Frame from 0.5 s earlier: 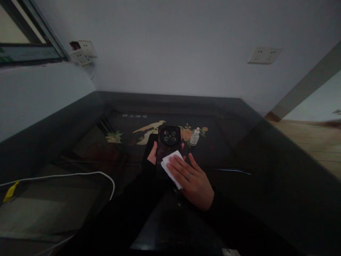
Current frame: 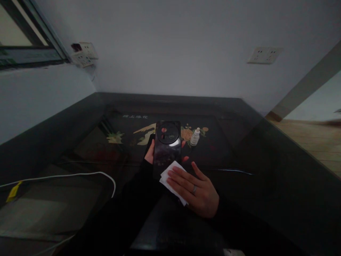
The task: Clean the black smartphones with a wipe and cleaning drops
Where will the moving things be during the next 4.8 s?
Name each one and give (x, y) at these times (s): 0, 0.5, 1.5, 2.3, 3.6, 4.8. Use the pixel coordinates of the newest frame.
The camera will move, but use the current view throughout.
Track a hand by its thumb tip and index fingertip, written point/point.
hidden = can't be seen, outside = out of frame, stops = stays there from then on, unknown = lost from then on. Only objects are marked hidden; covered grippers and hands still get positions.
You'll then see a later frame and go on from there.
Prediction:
black smartphone with large round camera: (167, 151) (176, 159) (180, 161) (173, 156) (179, 164) (184, 170)
white wipe: (175, 181) (180, 168) (173, 167) (175, 186) (202, 153) (207, 147)
left hand: (154, 139)/(175, 136) (166, 147)/(182, 146) (166, 162)/(174, 153) (160, 142)/(182, 139) (169, 147)/(186, 146) (175, 150)/(194, 153)
right hand: (182, 193)/(168, 181) (183, 178)/(172, 165) (175, 180)/(165, 167) (182, 200)/(171, 188) (204, 160)/(195, 150) (211, 155)/(201, 143)

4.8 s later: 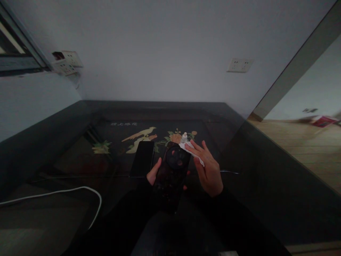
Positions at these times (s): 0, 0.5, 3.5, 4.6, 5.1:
black smartphone with large round camera: (172, 176) (173, 177) hidden (165, 165) (171, 173)
white wipe: (191, 151) (194, 152) (156, 182) (185, 162) (205, 146)
right hand: (195, 159)/(186, 148) (199, 154)/(187, 149) (158, 195)/(149, 182) (189, 162)/(178, 157) (205, 147)/(201, 140)

